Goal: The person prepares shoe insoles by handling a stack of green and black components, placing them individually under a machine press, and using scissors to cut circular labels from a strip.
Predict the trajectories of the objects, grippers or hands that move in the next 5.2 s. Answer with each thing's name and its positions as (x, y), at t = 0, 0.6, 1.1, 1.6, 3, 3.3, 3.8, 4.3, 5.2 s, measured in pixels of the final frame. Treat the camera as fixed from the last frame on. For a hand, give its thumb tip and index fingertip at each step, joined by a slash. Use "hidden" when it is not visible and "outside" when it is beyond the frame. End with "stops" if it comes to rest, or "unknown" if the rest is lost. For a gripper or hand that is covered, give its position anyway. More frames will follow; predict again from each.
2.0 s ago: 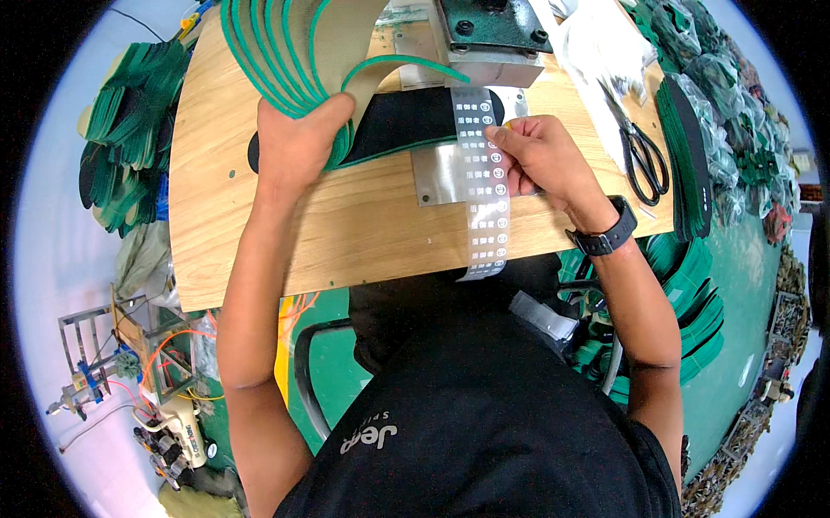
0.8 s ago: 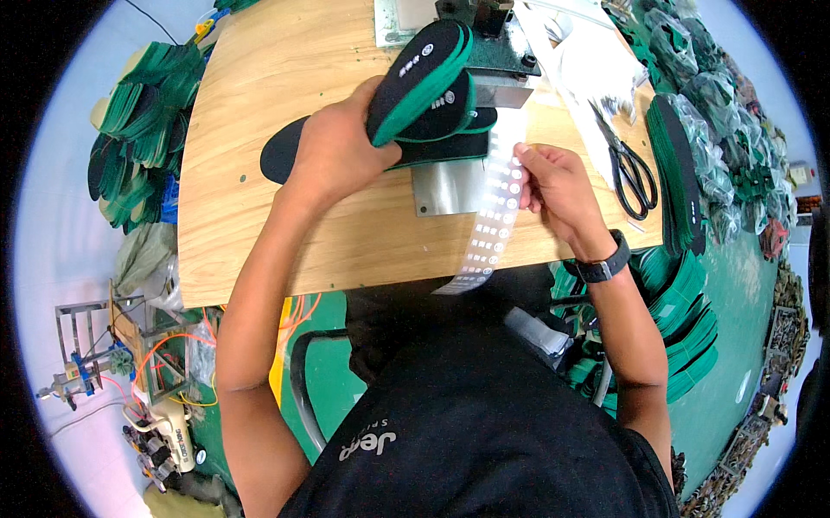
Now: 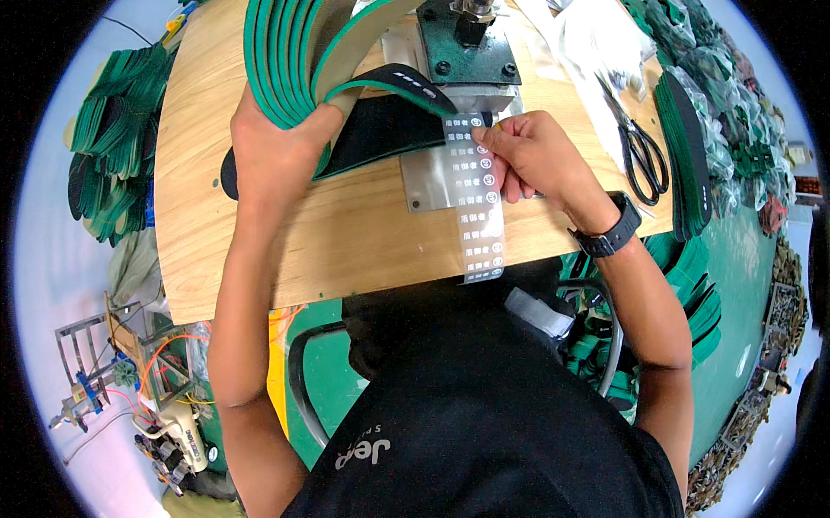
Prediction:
stack of green and black insoles: (318, 110) (328, 96) (337, 103) (374, 107) (302, 109) (304, 110) (314, 112) (321, 112) (267, 127)
clear strip of white labels: (477, 194) (473, 186) (475, 198) (490, 196) (480, 186) (483, 196) (473, 185) (515, 181) (581, 124)
left hand: (335, 101)/(312, 81) (342, 100)/(322, 67) (356, 108)/(330, 69) (377, 142)/(354, 58) (306, 102)/(297, 78) (324, 98)/(305, 76) (318, 113)/(300, 72) (326, 129)/(301, 84) (228, 189)/(206, 121)
right hand: (478, 132)/(493, 167) (482, 129)/(493, 165) (482, 139)/(495, 169) (525, 121)/(525, 148) (471, 123)/(485, 155) (472, 128)/(488, 159) (477, 136)/(489, 165) (528, 121)/(532, 142) (685, 158)/(683, 168)

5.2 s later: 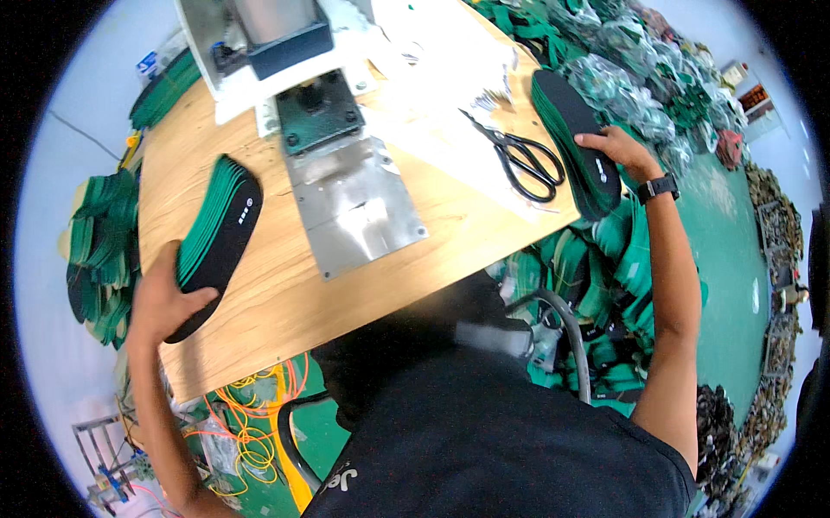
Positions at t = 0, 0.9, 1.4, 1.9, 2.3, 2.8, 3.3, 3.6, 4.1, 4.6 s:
stack of green and black insoles: (217, 240) (233, 249) (219, 268) (205, 289) (193, 291) (189, 285) (187, 281) (180, 288) (182, 298) (200, 345)
stack of green and black insoles: (576, 142) (609, 166) (200, 339) (222, 333) (220, 329) (220, 326) (213, 316) (206, 319) (211, 333) (222, 388)
yellow rubber band: hidden hidden hidden (226, 242) (206, 245) (212, 240) (212, 231) (191, 231) (191, 256) (192, 293)
left hand: (199, 290)/(173, 241) (201, 312)/(185, 275) (215, 348)/(184, 325) (234, 408)/(140, 348) (235, 354)/(147, 312) (237, 346)/(152, 319) (225, 343)/(150, 315) (218, 356)/(149, 310) (232, 355)/(154, 312) (160, 370)/(156, 329)
right hand: (580, 141)/(587, 151) (597, 149)/(619, 139) (271, 419)/(217, 311) (271, 326)/(204, 257) (257, 329)/(187, 258) (257, 306)/(180, 247) (259, 295)/(182, 242) (246, 298)/(173, 247) (244, 320)/(169, 271) (261, 371)/(196, 323)

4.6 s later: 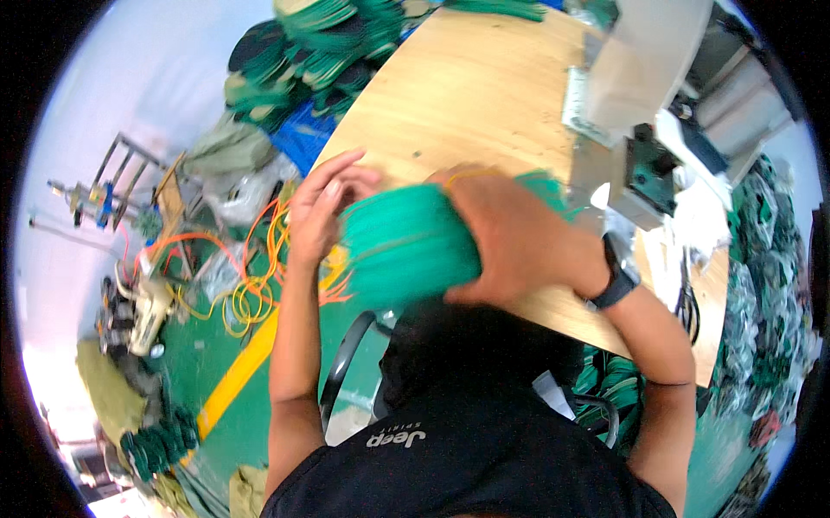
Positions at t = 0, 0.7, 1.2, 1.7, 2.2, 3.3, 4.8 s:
stack of green and black insoles: (421, 214) (489, 365) (688, 289) (766, 351) (670, 320) hidden hidden
stack of green and black insoles: (421, 269) (489, 450) (650, 333) (714, 384) (653, 306) hidden hidden
yellow rubber band: (469, 174) (513, 275) (686, 309) (668, 421) (609, 362) hidden hidden
left hand: (342, 186)/(360, 151) (484, 192)/(472, 203) (666, 312)/(657, 317) (611, 417)/(627, 413) (596, 363)/(604, 263) (455, 39)/(465, 26) outside
right hand: (457, 288)/(440, 195) (510, 447)/(533, 324) (642, 373)/(707, 313) (710, 405)/(735, 373) (607, 411)/(655, 383) unknown

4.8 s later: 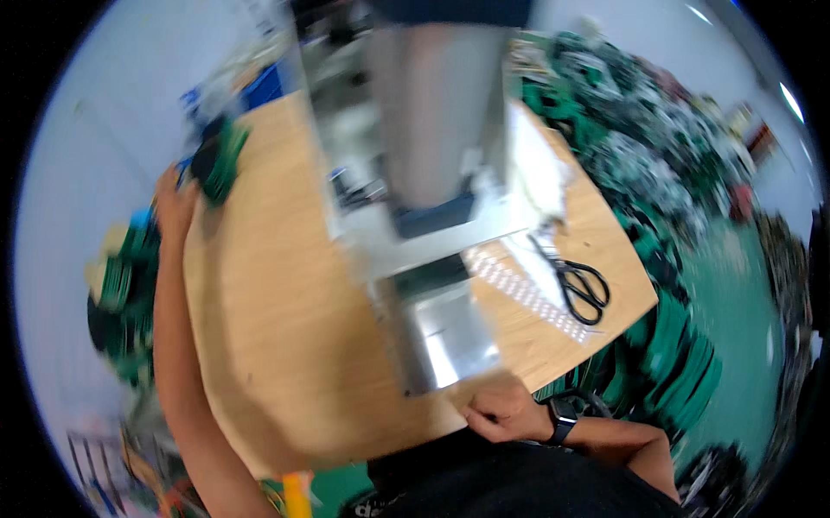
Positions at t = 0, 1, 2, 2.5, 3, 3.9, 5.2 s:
stack of green and black insoles: (214, 153) (272, 344) (299, 402) (321, 379) (326, 360) (365, 389) (368, 424)
stack of green insoles with tan backing: (228, 163) (296, 353) (269, 412) (280, 419) (287, 401) (234, 256) (234, 256)
left hand: (190, 183)/(173, 163) (282, 368)/(227, 314) (313, 437)/(254, 395) (324, 449)/(233, 399) (290, 424)/(224, 372) (357, 418)/(324, 360) (343, 445)/(302, 407)
right hand: (464, 413)/(482, 416) (410, 425)/(416, 393) (302, 429)/(318, 334) (328, 431)/(323, 320) (356, 410)/(352, 321) (382, 467)/(384, 381) (453, 406)/(422, 357)

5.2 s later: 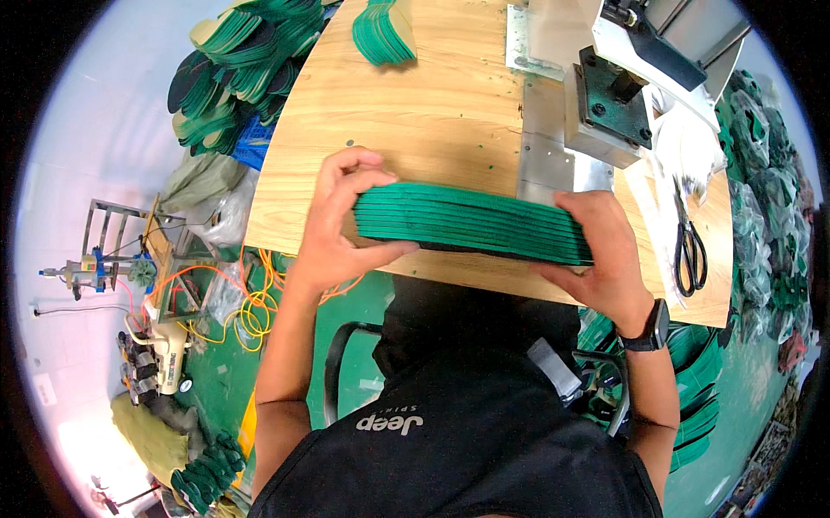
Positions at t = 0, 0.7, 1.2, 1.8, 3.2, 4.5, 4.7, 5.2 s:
stack of green and black insoles: (467, 223) (468, 220) (487, 225) (489, 228) (499, 225) (514, 200) (511, 201) (510, 151)
left hand: (406, 247)/(396, 173) (420, 240)/(414, 177) (415, 245)/(399, 176) (410, 245)/(398, 184) (412, 231)/(403, 160) (420, 221)/(429, 127) (420, 209)/(424, 110) (424, 163)/(421, 78)
right hand: (544, 269)/(558, 189) (531, 257)/(534, 184) (557, 269)/(576, 197) (551, 270)/(571, 196) (571, 273)/(596, 215) (582, 261)/(610, 203) (586, 264)/(622, 201) (582, 197)/(612, 152)

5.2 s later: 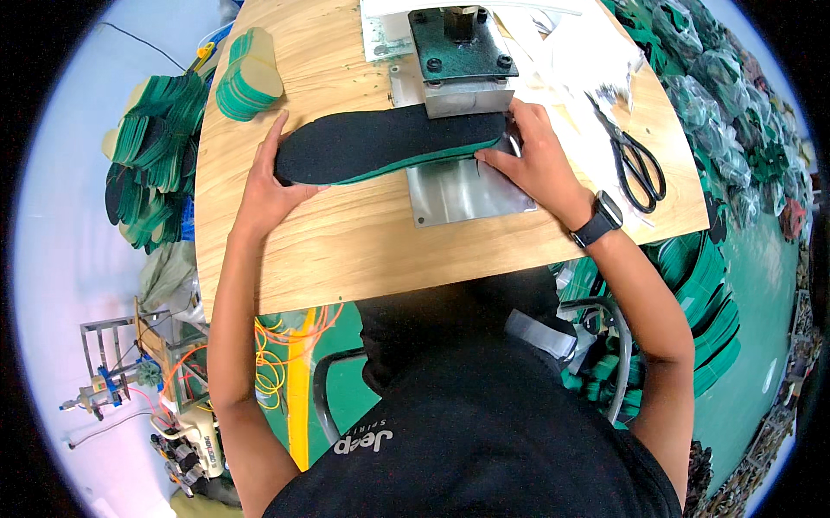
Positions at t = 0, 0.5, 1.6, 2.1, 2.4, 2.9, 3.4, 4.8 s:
clear strip of white labels: (586, 162) (586, 162) (586, 162) (586, 162) (586, 162) (542, 204) (551, 240) (535, 217)
black scissors: (633, 162) (633, 162) (633, 162) (633, 162) (633, 162) (633, 162) (633, 162) (607, 294)
left hand: (322, 190)/(287, 114) (304, 198)/(262, 136) (308, 354)/(307, 363) (290, 359)/(285, 348) (432, 320)/(458, 319) (544, 276)/(544, 276) (529, 301)/(537, 311) (536, 218)/(542, 223)
right hand: (486, 156)/(498, 97) (516, 166)/(534, 111) (599, 311)/(603, 327) (617, 305)/(629, 292) (597, 254)/(616, 220) (555, 250)/(575, 196) (554, 297)/(550, 304) (605, 353)/(588, 263)

